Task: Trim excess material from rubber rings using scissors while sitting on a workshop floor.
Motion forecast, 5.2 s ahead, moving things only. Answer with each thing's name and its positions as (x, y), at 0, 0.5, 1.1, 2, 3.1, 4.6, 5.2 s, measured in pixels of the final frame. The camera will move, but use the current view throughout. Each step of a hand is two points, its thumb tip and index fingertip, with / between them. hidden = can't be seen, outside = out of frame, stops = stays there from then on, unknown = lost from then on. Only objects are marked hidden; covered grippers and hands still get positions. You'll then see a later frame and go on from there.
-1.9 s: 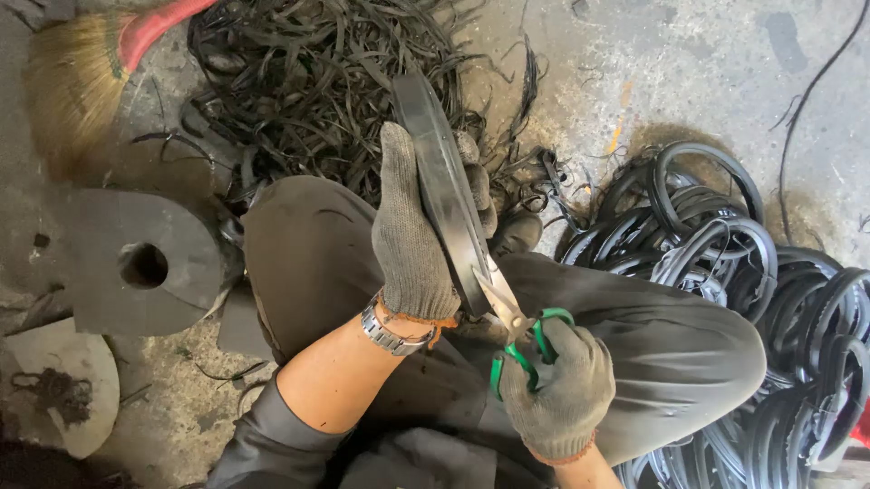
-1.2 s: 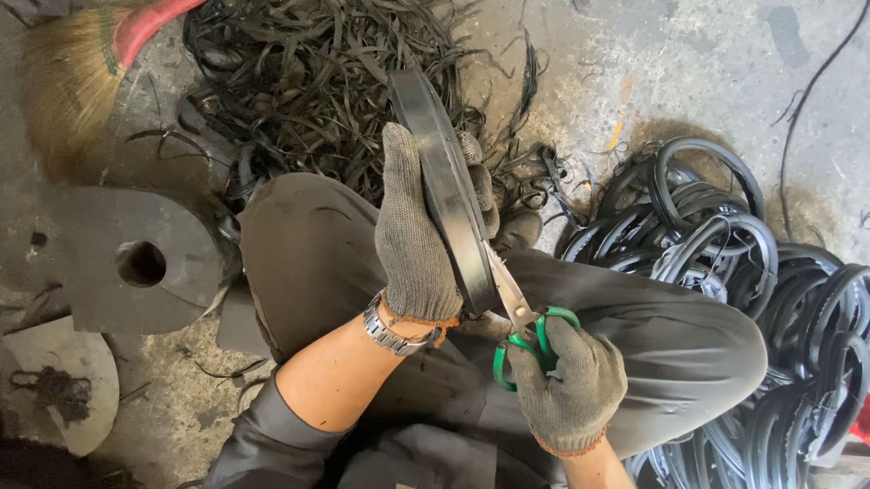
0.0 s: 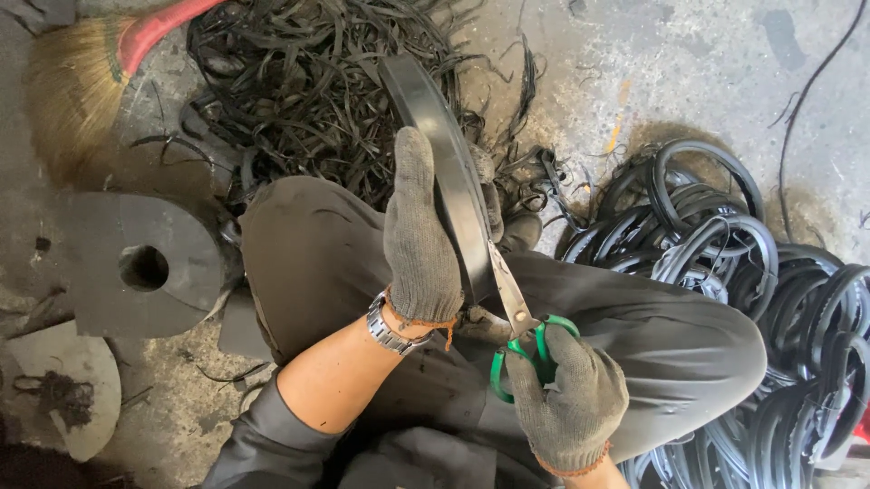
black rubber ring: (449, 177) (503, 213) (474, 193) (467, 185) (463, 181) (475, 184) (482, 191)
green-handled scissors: (522, 323) (569, 295) (532, 345) (525, 330) (527, 316) (539, 311) (535, 333)
left hand: (407, 144)/(467, 157) (488, 170)/(532, 186) (436, 148)/(490, 190) (443, 161)/(486, 178) (436, 169)/(491, 188) (436, 159)/(519, 176) (451, 147)/(498, 181)
right hand: (512, 353)/(549, 331) (565, 328)/(589, 306) (526, 374)/(560, 347) (513, 366)/(555, 344) (517, 347)/(559, 322) (530, 343)/(562, 322) (522, 362)/(560, 344)

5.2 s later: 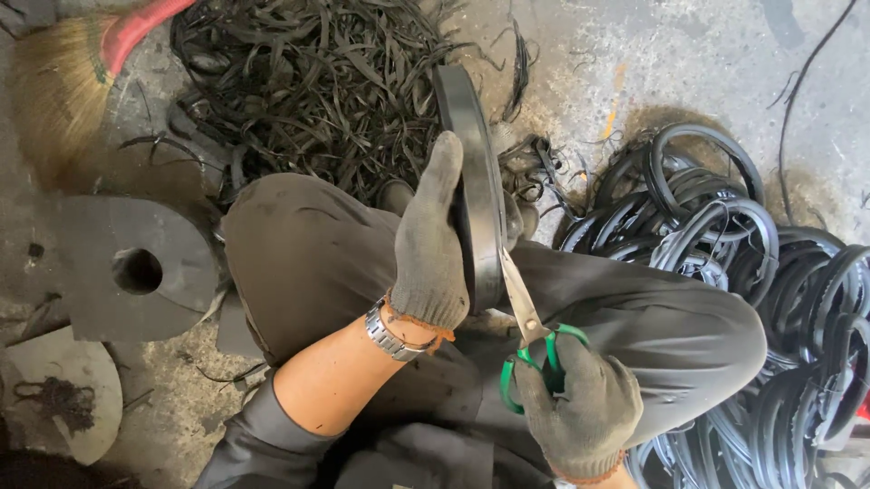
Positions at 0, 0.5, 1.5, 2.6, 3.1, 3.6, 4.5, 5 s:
black rubber ring: (476, 186) (458, 170) (500, 190) (466, 169) (467, 168) (478, 163) (525, 189) (487, 187)
green-handled scissors: (531, 329) (517, 318) (630, 223) (528, 327) (523, 321) (528, 313) (626, 222) (545, 312)
left hand: (443, 142)/(492, 175) (431, 147)/(476, 161) (469, 173)/(541, 182) (431, 137)/(483, 159) (434, 155)/(461, 129) (451, 161)/(504, 182) (509, 174)/(541, 179) (452, 142)/(507, 151)
right hand: (518, 359)/(557, 340) (504, 348)/(544, 330) (614, 259)/(625, 251) (520, 362)/(557, 336) (511, 352)/(552, 328) (514, 348)/(549, 328) (618, 253)/(632, 247) (541, 352)/(563, 327)

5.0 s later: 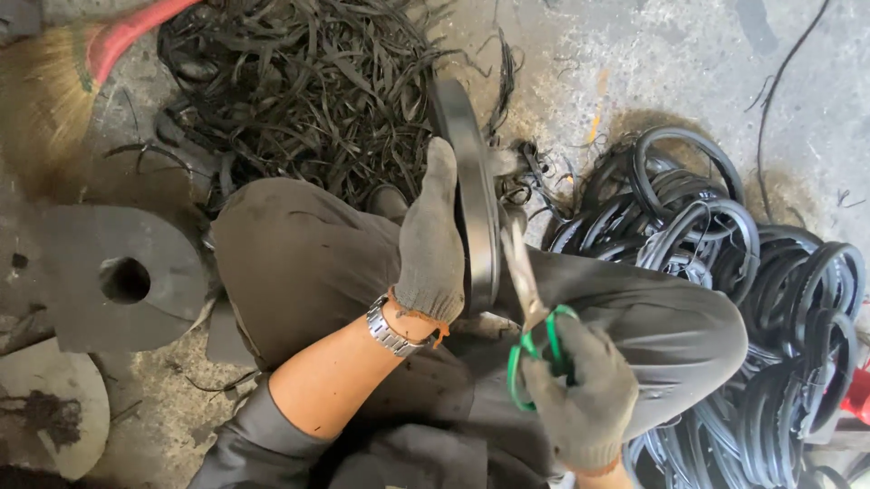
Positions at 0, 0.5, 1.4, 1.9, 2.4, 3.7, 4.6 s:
black rubber ring: (472, 190) (439, 177) (446, 175) (454, 175) (474, 179) (445, 180) (452, 175)
green-handled scissors: (534, 312) (513, 327) (510, 324) (512, 322) (522, 296) (516, 321) (514, 317)
left hand: (436, 147)/(491, 154) (399, 133)/(451, 149) (411, 146)/(465, 157) (421, 161)/(469, 168) (449, 189)/(503, 205) (406, 156)/(463, 165) (407, 178)/(472, 184)
right hand: (532, 352)/(553, 326) (512, 365)/(538, 337) (502, 356)/(537, 330) (504, 359)/(541, 333) (522, 339)/(552, 310) (509, 351)/(541, 325) (504, 351)/(541, 328)

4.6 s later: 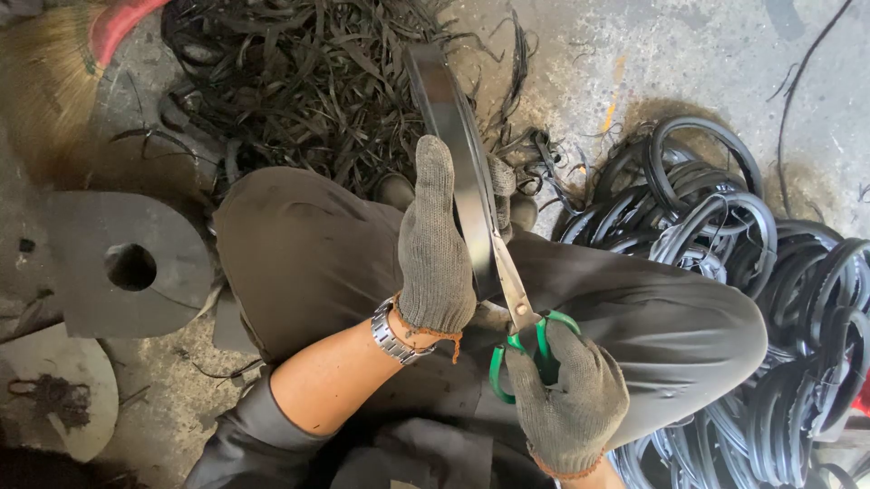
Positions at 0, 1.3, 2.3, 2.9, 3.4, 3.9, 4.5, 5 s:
black rubber ring: (462, 166) (518, 202) (464, 171) (471, 162) (479, 153) (485, 153) (520, 177) (503, 212)
green-handled scissors: (522, 314) (620, 252) (528, 323) (528, 320) (532, 315) (538, 310) (616, 246) (597, 302)
left hand: (416, 168)/(483, 176) (512, 178)/(535, 196) (427, 135)/(475, 154) (444, 142)/(494, 166) (455, 159)/(504, 186) (479, 169)/(513, 183) (537, 211)/(549, 240) (476, 162)/(544, 201)
right hand: (510, 348)/(550, 326) (614, 287)/(631, 273) (520, 357)/(558, 333) (519, 353)/(554, 333) (520, 353)/(558, 335) (527, 348)/(560, 327) (599, 277)/(622, 261) (595, 335)/(615, 310)

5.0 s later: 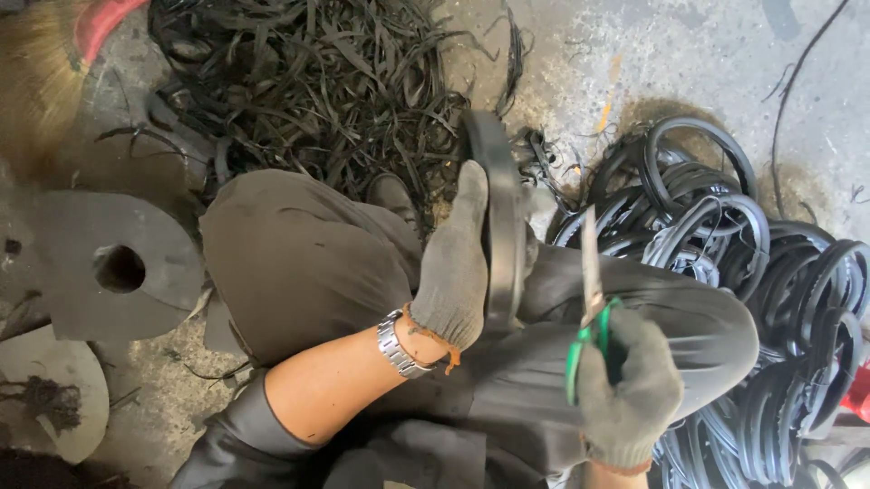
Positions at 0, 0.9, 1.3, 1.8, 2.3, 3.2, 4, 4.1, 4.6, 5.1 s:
black rubber ring: (500, 217) (447, 175) (447, 185) (450, 177) (457, 177) (511, 222) (463, 171) (463, 171) (466, 167) (462, 159)
green-handled scissors: (594, 306) (524, 329) (521, 333) (519, 328) (519, 321) (563, 320) (523, 326) (523, 325) (520, 319) (520, 316)
left hand: (473, 167)/(542, 205) (402, 145)/(454, 155) (400, 136)/(462, 155) (426, 152)/(482, 177) (429, 148)/(484, 170) (499, 191)/(530, 186) (431, 139)/(475, 158) (433, 139)/(477, 158) (438, 159)/(470, 148) (439, 173)/(451, 140)
right hand: (592, 339)/(612, 313) (517, 365)/(552, 336) (515, 363)/(548, 337) (511, 359)/(547, 334) (508, 356)/(547, 331) (565, 355)/(584, 332) (515, 355)/(551, 328) (510, 354)/(551, 330) stops

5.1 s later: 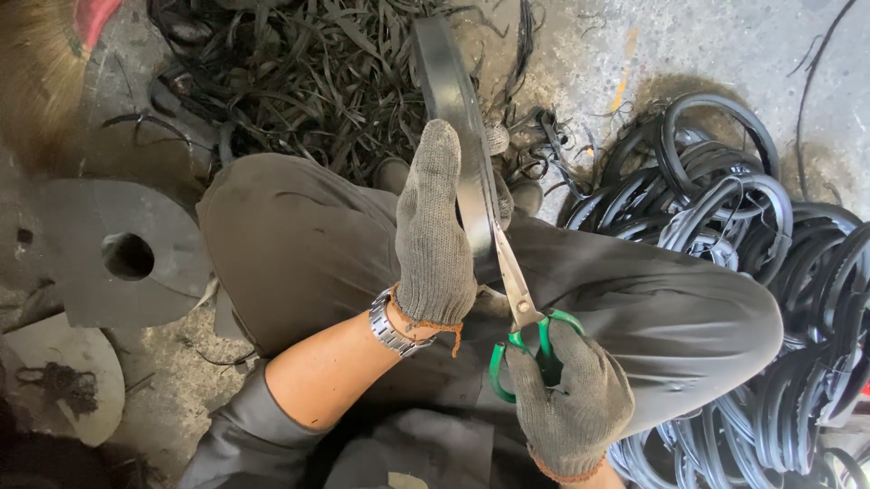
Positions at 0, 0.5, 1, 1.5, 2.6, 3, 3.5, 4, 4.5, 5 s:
black rubber ring: (466, 147) (466, 160) (477, 145) (481, 164) (468, 151) (473, 155) (506, 157) (512, 206) (456, 160) (458, 163)
green-handled scissors: (525, 310) (528, 307) (529, 295) (544, 294) (527, 314) (527, 310) (556, 279) (615, 275) (545, 331) (527, 320)
left hand: (442, 161)/(454, 126) (434, 142)/(481, 155) (457, 168)/(484, 155) (442, 145)/(496, 162) (442, 137)/(483, 148) (450, 137)/(488, 150) (504, 179)/(534, 180) (489, 153)/(526, 179) (418, 124)/(483, 148) (422, 124)/(476, 143)
right hand: (511, 350)/(554, 324) (516, 339)/(553, 313) (515, 331)/(556, 305) (535, 324)/(563, 303) (517, 346)/(553, 324) (512, 346)/(550, 323) (546, 316)/(572, 298) (604, 305)/(627, 289) (548, 367)/(570, 339) (522, 354)/(551, 330)

